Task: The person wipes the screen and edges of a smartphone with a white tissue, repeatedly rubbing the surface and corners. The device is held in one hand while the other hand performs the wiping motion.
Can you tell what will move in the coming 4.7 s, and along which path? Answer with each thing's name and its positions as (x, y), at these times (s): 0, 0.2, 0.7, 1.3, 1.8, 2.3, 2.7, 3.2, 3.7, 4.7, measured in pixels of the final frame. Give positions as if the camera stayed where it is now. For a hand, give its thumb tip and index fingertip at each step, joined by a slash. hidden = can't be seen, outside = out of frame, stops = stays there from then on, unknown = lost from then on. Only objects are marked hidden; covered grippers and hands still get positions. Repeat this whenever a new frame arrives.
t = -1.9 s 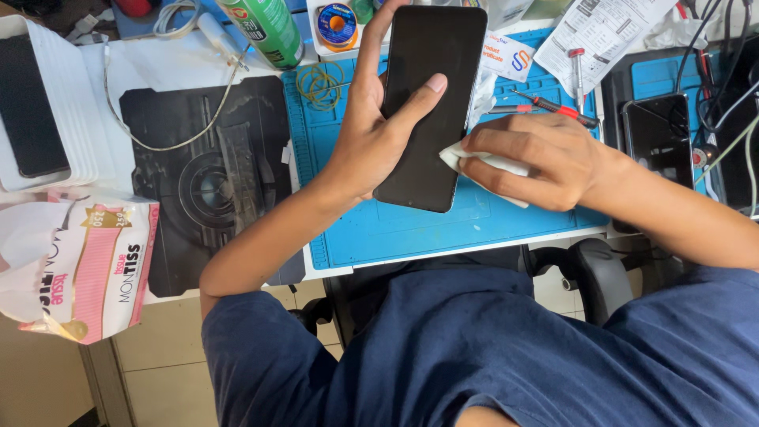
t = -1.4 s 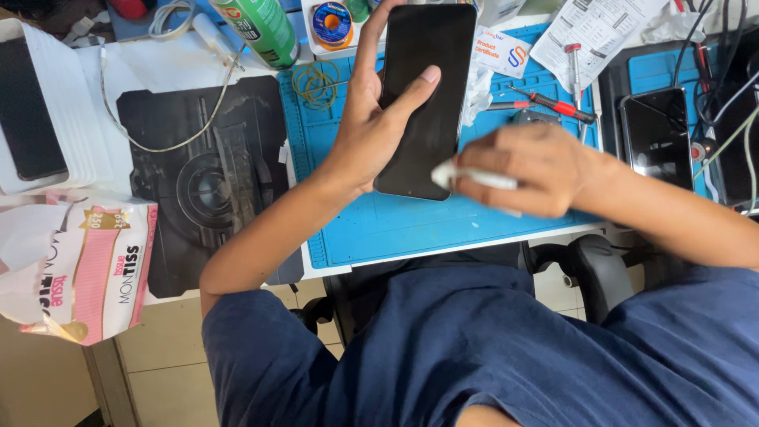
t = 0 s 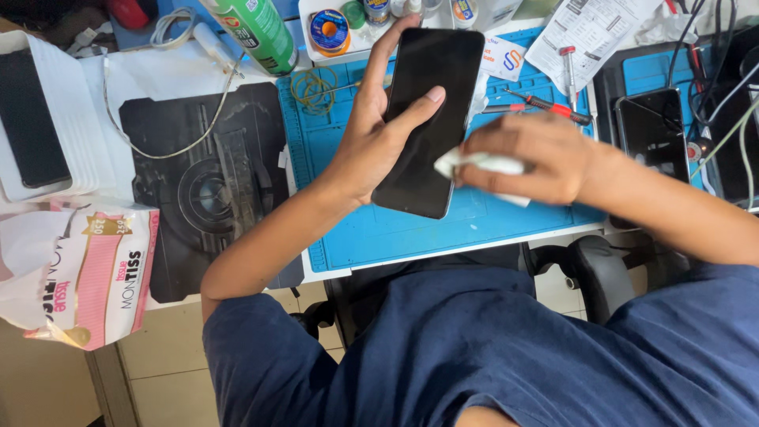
black smartphone with silver edges: (427, 122) (431, 125) (420, 114) (423, 127) (439, 135) (436, 125) (441, 133) (446, 137) (442, 131) (437, 131)
folded white tissue: (480, 167) (474, 195) (467, 110) (459, 166) (468, 133) (458, 192) (468, 129) (489, 101) (458, 173) (485, 69)
left hand: (441, 101)/(417, 28) (444, 103)/(419, 29) (434, 91)/(400, 15) (435, 108)/(407, 24) (446, 115)/(423, 31) (446, 108)/(420, 33) (449, 113)/(422, 30) (451, 120)/(430, 31) (444, 116)/(421, 25) (449, 108)/(424, 21)
right hand: (467, 196)/(460, 186) (462, 196)/(455, 185) (463, 151)/(456, 130) (463, 179)/(447, 179) (454, 151)/(434, 138) (468, 193)/(448, 203) (471, 153)/(458, 152) (496, 115)/(485, 110) (469, 190)/(450, 187) (489, 97)/(477, 83)

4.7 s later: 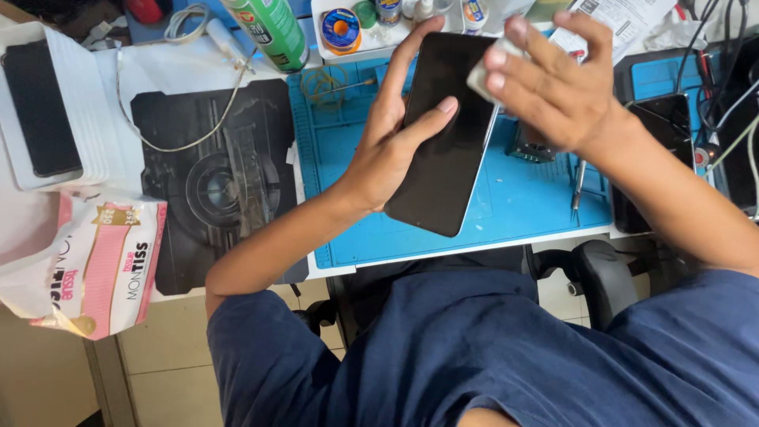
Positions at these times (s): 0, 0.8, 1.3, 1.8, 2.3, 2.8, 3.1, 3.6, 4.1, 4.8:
black smartphone with silver edges: (444, 133) (435, 118) (441, 113) (440, 115) (398, 142) (407, 200) (394, 198) (368, 192) (386, 162) (381, 149)
folded white tissue: (492, 71) (492, 66) (499, 185) (470, 168) (433, 178) (437, 204) (431, 216) (409, 220) (421, 178) (426, 171)
left hand: (455, 110)/(433, 24) (458, 131)/(408, 10) (446, 124)/(388, 8) (451, 112)/(394, 25) (404, 128)/(366, 86) (407, 186)/(377, 151) (397, 189)/(362, 152) (368, 180)/(337, 144) (385, 149)/(352, 113) (377, 135)/(343, 107)
right hand: (495, 100)/(484, 86) (501, 78)/(495, 55) (501, 158)/(489, 147) (483, 212)/(463, 158) (433, 262)/(442, 152) (448, 284)/(447, 172) (452, 301)/(440, 188) (423, 296)/(409, 183) (432, 256)/(429, 155) (449, 221)/(415, 143)

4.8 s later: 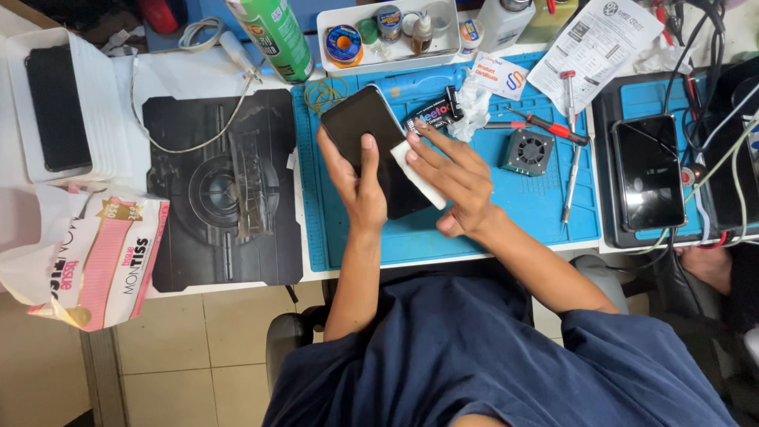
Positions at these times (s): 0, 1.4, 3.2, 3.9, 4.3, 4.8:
black smartphone with silver edges: (376, 151) (417, 166) (415, 162) (418, 164) (410, 147) (419, 138)
folded white tissue: (416, 172) (446, 128) hidden (567, 7) (571, 12) (559, 13)
left hand: (372, 137)/(341, 110) (422, 153)/(396, 118) (423, 149)/(408, 110) (380, 127)/(419, 90) (380, 128)/(420, 105) (380, 149)/(423, 103)
right hand: (436, 219)/(407, 145) (432, 165)/(445, 103) unknown

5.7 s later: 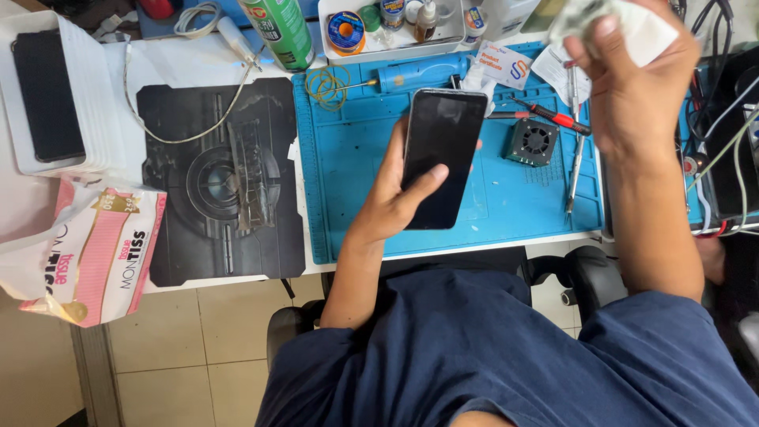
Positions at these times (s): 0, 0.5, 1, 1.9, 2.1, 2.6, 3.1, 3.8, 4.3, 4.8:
black smartphone with silver edges: (440, 158) (457, 175) (457, 188) (448, 204) (434, 190) (429, 180) (431, 180) (433, 183) (425, 174) (433, 170)
folded white tissue: (621, 28) (503, 142) (497, 173) (461, 184) (479, 179) (508, 173) (507, 175) (495, 178) (507, 161) (495, 142)
left hand: (446, 166)/(440, 109) (458, 188)/(444, 128) (462, 204)/(449, 142) (453, 188)/(438, 164) (449, 179)/(429, 167) (431, 165)/(413, 158) (439, 169)/(419, 160) (447, 172)/(428, 156) (427, 157)/(410, 154) (440, 155)/(417, 152)
right hand: (606, 20)/(604, 4) (500, 152)/(493, 112) (490, 190)/(486, 146) (464, 193)/(454, 165) (473, 193)/(462, 163) (498, 198)/(489, 145) (481, 165)/(490, 148) (466, 163)/(471, 145) (479, 144)/(488, 128) (470, 137)/(494, 127)

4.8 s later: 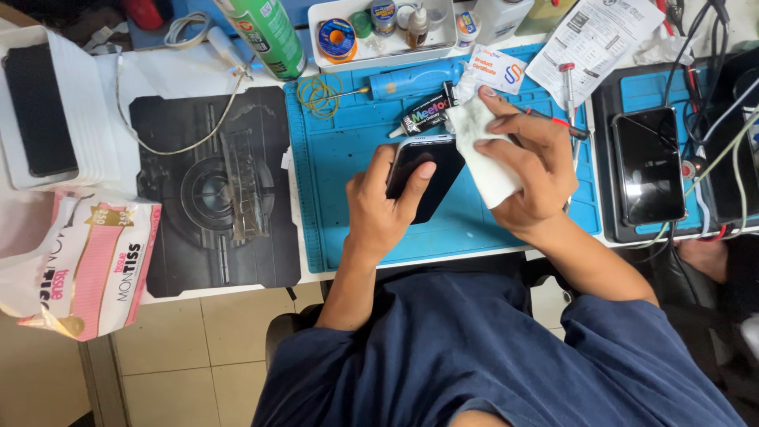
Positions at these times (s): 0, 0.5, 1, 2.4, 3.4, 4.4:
black smartphone with silver edges: (425, 178) (424, 176) (428, 179) (435, 182) (440, 182) (433, 183)
folded white tissue: (484, 151) (471, 147) (469, 146) (454, 155) (487, 161) (495, 170)
left hand: (430, 164)/(408, 161) (433, 166)/(413, 156) (436, 167)/(416, 155) (445, 172)/(427, 161) (451, 165)/(429, 154) (449, 173)/(432, 157)
right hand: (459, 146)/(482, 136) (444, 146)/(459, 134) (446, 142)/(456, 131) (438, 159)/(449, 142) (465, 162)/(469, 134) (491, 154)/(475, 140)

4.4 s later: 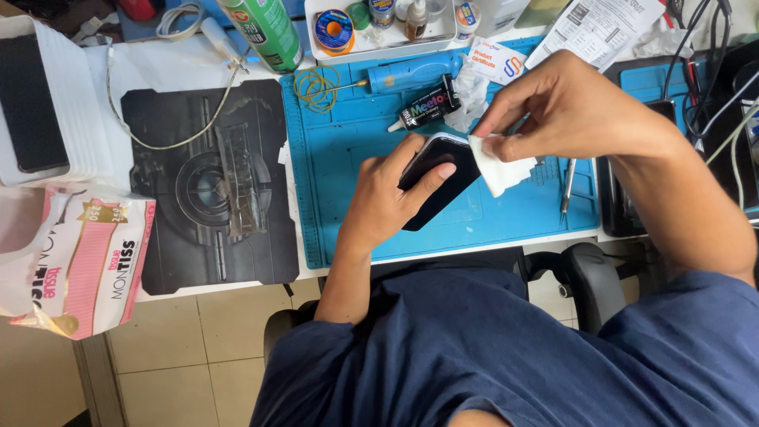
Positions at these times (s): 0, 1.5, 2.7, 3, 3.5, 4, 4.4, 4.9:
folded white tissue: (499, 166) (495, 164) (502, 163) (493, 169) (484, 172) (504, 166) (515, 165) (500, 144)
left hand: (452, 169)/(434, 152) (443, 163)/(422, 143) (450, 171)/(432, 143) (451, 175)/(433, 145) (452, 178)/(434, 143) (455, 180)/(436, 160) (435, 166)/(411, 156) (443, 170)/(421, 155)
right hand: (495, 149)/(479, 135) (494, 147)/(472, 128) (488, 155)/(474, 134) (476, 151)/(467, 138) (467, 149)/(462, 144) (485, 168)/(466, 148) (505, 165)/(482, 139) (484, 147)/(468, 125)

